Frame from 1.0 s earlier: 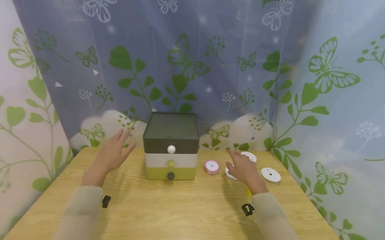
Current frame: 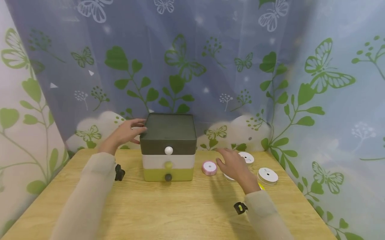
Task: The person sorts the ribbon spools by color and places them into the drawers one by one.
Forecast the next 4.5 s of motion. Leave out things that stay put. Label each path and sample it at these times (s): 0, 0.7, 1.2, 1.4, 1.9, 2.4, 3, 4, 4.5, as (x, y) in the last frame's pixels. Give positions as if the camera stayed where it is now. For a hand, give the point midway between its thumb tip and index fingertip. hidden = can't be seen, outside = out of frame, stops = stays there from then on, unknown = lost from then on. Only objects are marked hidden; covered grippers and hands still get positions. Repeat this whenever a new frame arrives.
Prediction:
right hand: (215, 153) (203, 155) (192, 153) (187, 153) (177, 153) (172, 153) (169, 151) stops

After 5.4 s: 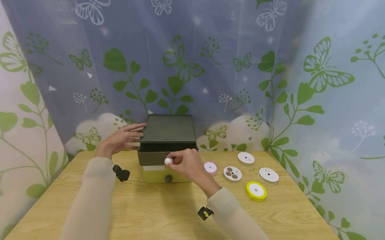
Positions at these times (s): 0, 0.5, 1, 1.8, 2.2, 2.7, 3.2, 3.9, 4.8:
dark green drawer with white knob: (168, 155) (168, 158) (167, 161) stops
right hand: (168, 160) (168, 164) (168, 169) (166, 173) (167, 173) (172, 172) (197, 152) (206, 154) (205, 166)

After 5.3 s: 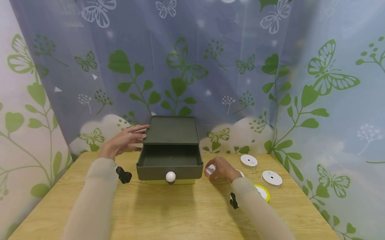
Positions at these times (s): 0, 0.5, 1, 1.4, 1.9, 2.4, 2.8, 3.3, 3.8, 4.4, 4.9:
pink ribbon spool: (212, 171) (210, 165) (211, 158) (212, 150) (212, 146) (209, 143) (202, 144) (192, 145) (181, 149) (176, 150) (174, 151)
right hand: (208, 171) (207, 166) (207, 160) (208, 152) (208, 148) (204, 145) (198, 145) (188, 146) (178, 151) (175, 152) (173, 153)

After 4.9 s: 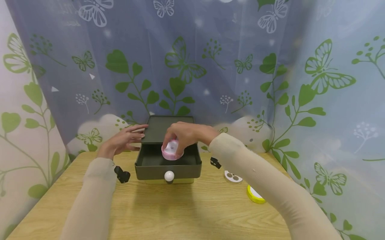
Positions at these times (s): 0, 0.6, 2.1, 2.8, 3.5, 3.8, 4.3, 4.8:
pink ribbon spool: (172, 150) (171, 155) (172, 161) stops
right hand: (171, 152) (170, 157) (167, 156) (167, 159) (171, 168) (172, 172) (173, 175) (170, 175)

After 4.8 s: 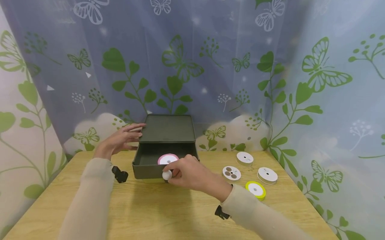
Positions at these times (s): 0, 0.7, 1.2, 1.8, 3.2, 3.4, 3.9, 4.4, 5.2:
dark green drawer with white knob: (165, 163) (166, 163) (166, 162) (167, 157) (167, 154) (167, 153) (167, 152) stops
right hand: (168, 174) (167, 173) (168, 170) (167, 163) (167, 156) (167, 155) (167, 153) stops

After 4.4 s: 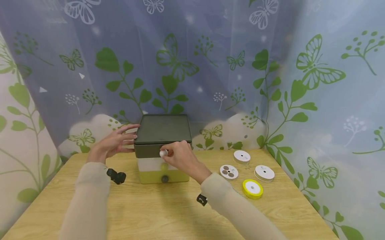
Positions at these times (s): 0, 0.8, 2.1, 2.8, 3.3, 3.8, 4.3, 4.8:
right hand: (163, 152) (163, 150) (165, 159) (166, 164) stops

